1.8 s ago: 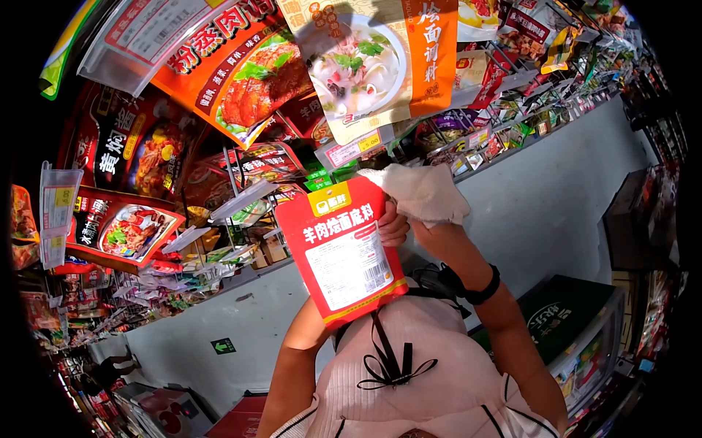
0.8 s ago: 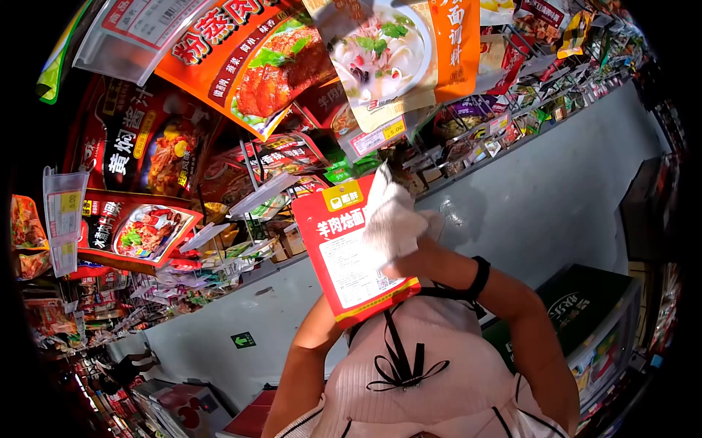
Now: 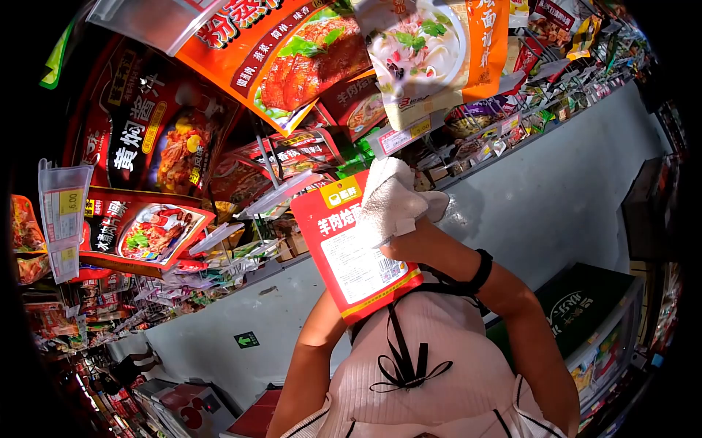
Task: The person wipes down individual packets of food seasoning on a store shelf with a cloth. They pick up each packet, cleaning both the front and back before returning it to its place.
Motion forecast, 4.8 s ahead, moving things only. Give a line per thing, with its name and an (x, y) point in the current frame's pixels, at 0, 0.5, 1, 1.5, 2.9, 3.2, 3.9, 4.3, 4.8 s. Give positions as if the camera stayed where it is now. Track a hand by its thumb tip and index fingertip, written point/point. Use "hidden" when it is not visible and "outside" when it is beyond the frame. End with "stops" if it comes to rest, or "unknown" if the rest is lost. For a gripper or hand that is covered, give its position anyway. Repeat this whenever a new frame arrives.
white cleaning cloth: (393, 201) (391, 210) (369, 269) (403, 194) (448, 180) (451, 184) (425, 213) (417, 202) (409, 274)
red noodle seasoning packet: (354, 246) (350, 237) (349, 230) (356, 241) (384, 242) (384, 244) (382, 242) (386, 242) (395, 223)
left hand: (368, 211)/(381, 226) (375, 195)/(386, 212) (386, 191)/(388, 206) (389, 195)/(399, 206) (389, 274)/(394, 271) (387, 282)/(391, 277) (389, 287)/(392, 279) (392, 286)/(393, 276) (395, 265)/(399, 262)
right hand: (375, 237)/(366, 222) (379, 251)/(367, 239) (376, 302)/(380, 299) (398, 215)/(385, 203) (426, 191)/(424, 180) (431, 191)/(425, 181) (416, 246)/(403, 237) (404, 234)/(391, 222) (411, 296)/(395, 283)

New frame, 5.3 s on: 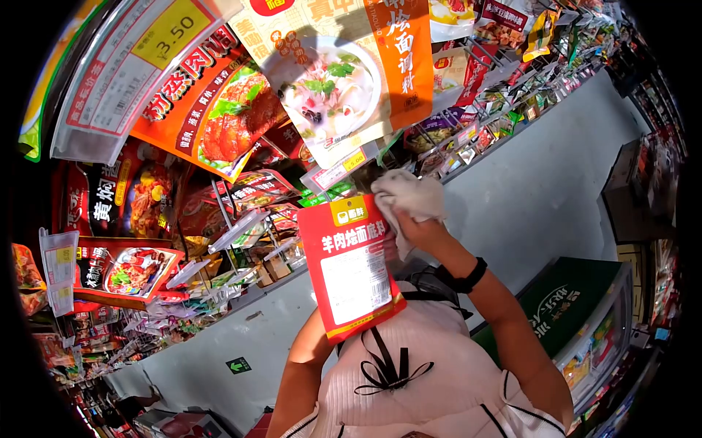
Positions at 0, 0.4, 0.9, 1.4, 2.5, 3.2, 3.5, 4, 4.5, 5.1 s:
white cleaning cloth: (410, 199) (426, 227) (416, 226) (406, 224) (396, 248) (390, 230) (375, 194) (395, 176) (318, 181) (343, 238)
red noodle seasoning packet: (350, 266) (378, 230) (383, 224) (353, 214) (349, 216) (377, 254) (361, 264) (336, 258) (299, 289) (300, 287)
red noodle seasoning packet: (282, 142) (282, 142) (282, 142) (282, 142) (282, 142) (282, 142) (282, 142) (282, 142) (281, 169) (305, 175)
left hand: (366, 216)/(378, 233) (334, 188)/(348, 197) (372, 242)/(373, 223) (356, 232)/(354, 220) (344, 233)/(345, 222) (374, 252)/(375, 229) (362, 263)/(363, 251) (326, 270)/(336, 258) (275, 293)/(279, 285) (264, 262)/(289, 258)
right hand: (395, 213)/(389, 197) (393, 240)/(389, 224) (400, 223)/(402, 198) (387, 266)/(384, 240) (382, 295)/(381, 276) (380, 279)/(370, 259) (367, 223)/(368, 223) (388, 180)/(386, 177) (323, 147)/(308, 152) (343, 203)/(335, 194)

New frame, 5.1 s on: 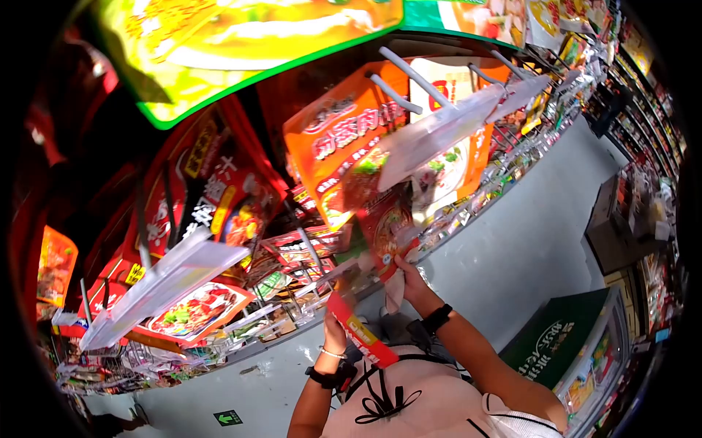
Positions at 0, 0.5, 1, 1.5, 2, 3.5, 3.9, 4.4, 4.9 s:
white cleaning cloth: (395, 287) (457, 289) (470, 292) (450, 245) (454, 247) (479, 282) (455, 282) (444, 267) (491, 276)
red noodle seasoning packet: (360, 331) (385, 329) (411, 332) (411, 333) (402, 337) (400, 361) (401, 355) (395, 319) (385, 326)
red noodle seasoning packet: (388, 230) (432, 251) (449, 254) (454, 259) (436, 282) (467, 313) (461, 312) (437, 248) (471, 266)
left hand: (327, 309)/(345, 306) (405, 278)/(422, 287) (433, 278)/(432, 270) (437, 287)/(439, 283) (419, 305)/(420, 292) (429, 337)/(433, 331) (434, 331)/(438, 323) (414, 296)/(420, 298) (413, 286)/(418, 274)
right hand: (397, 256)/(386, 249) (441, 288)/(433, 276) (458, 291)/(455, 289) (447, 274)/(443, 269) (439, 272)/(439, 258) (464, 288)/(461, 295) (457, 297)/(450, 285) (441, 313)/(431, 296) (476, 270)/(467, 271)

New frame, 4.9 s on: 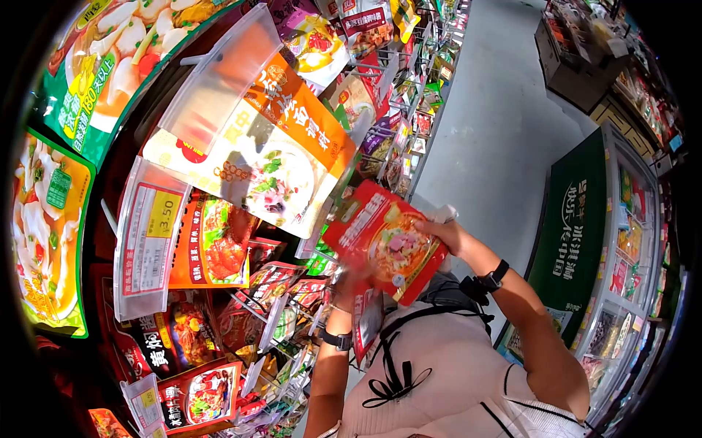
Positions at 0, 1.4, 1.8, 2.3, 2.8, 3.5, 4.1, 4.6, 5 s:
white cleaning cloth: (443, 217) (393, 230) (385, 270) (389, 278) (386, 224) (437, 221) (484, 187) (430, 213) (407, 220)
red noodle seasoning packet: (366, 321) (371, 338) (367, 345) (361, 339) (375, 344) (377, 340) (348, 291) (377, 262) (362, 274)
red noodle seasoning packet: (387, 241) (389, 277) (355, 251) (336, 258) (380, 261) (389, 245) (459, 230) (391, 213) (355, 227)
left hand: (370, 271)/(372, 254) (382, 289)/(379, 272) (371, 284)/(370, 273) (361, 282)/(360, 274) (396, 294)/(397, 292) (368, 291)/(384, 281) (313, 287)/(321, 286) (338, 273)/(347, 265) (341, 279)/(340, 271)
right hand: (420, 222)/(415, 225) (377, 268)/(374, 245) (383, 308)/(373, 286) (393, 311)/(384, 293) (387, 233)/(382, 250) (411, 224)/(407, 215) (478, 191)/(464, 179) (410, 213)/(403, 201) (383, 230)/(380, 217)

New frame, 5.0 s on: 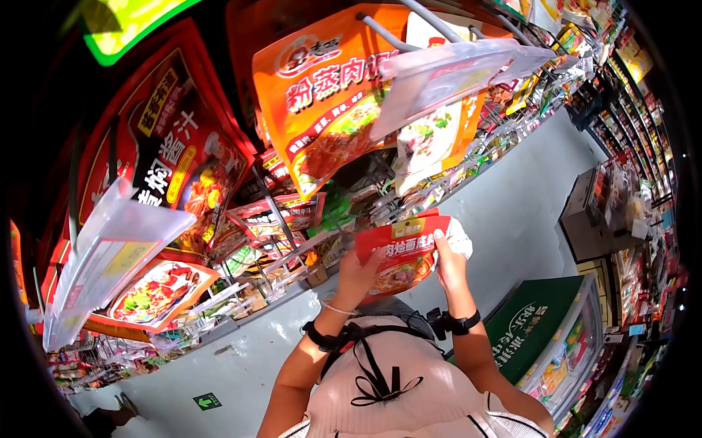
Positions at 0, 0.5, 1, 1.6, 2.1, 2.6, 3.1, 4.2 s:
white cleaning cloth: (458, 239) (462, 230) (451, 230) (439, 197) (435, 188) (440, 185) (433, 181) (373, 244)
red noodle seasoning packet: (397, 258) (395, 256) (393, 247) (387, 217) (383, 203) (383, 201) (376, 198) (352, 178)
left hand: (382, 252)/(381, 245) (374, 256)/(376, 247) (373, 237)/(372, 232) (365, 208)/(363, 203) (367, 201)/(359, 195) (367, 194)/(361, 191) (359, 189)/(351, 187) (341, 256)/(338, 246)
right hand: (436, 234)/(436, 223) (455, 232)/(452, 221) (427, 232)/(426, 224) (420, 195)/(416, 188) (419, 186)/(417, 173) (427, 179)/(423, 169) (418, 178)/(417, 168) (356, 259)/(353, 247)

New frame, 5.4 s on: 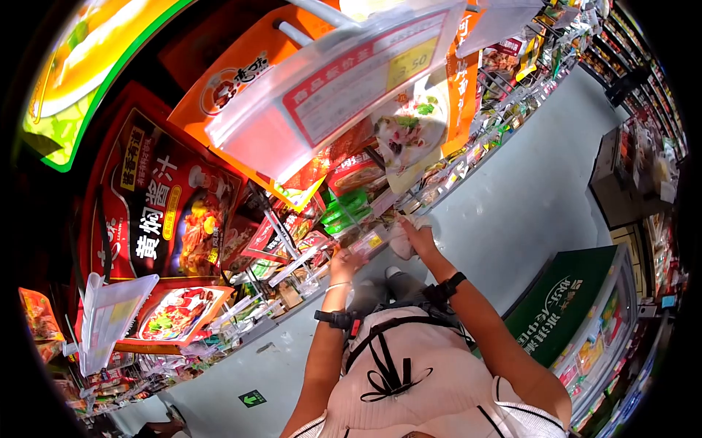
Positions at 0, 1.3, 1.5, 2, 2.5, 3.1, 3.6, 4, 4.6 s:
white cleaning cloth: (404, 238) (401, 228) (401, 221) (396, 226) (392, 226) (417, 248) (419, 243) (427, 201) (461, 184)
left hand: (360, 252)/(356, 254) (354, 246)/(361, 245) (355, 246)/(361, 245) (358, 246)/(362, 245) (360, 245)/(362, 243) (357, 248)/(363, 248) (388, 268)/(388, 267) (399, 223)/(389, 205) (410, 213)/(412, 219)
right hand: (402, 221)/(400, 221) (391, 236)/(392, 226) (391, 237)/(391, 226) (391, 240)/(388, 236) (387, 245)/(386, 238) (412, 250)/(414, 251) (413, 248)/(413, 250) (420, 201)/(419, 213) (452, 204)/(447, 194)

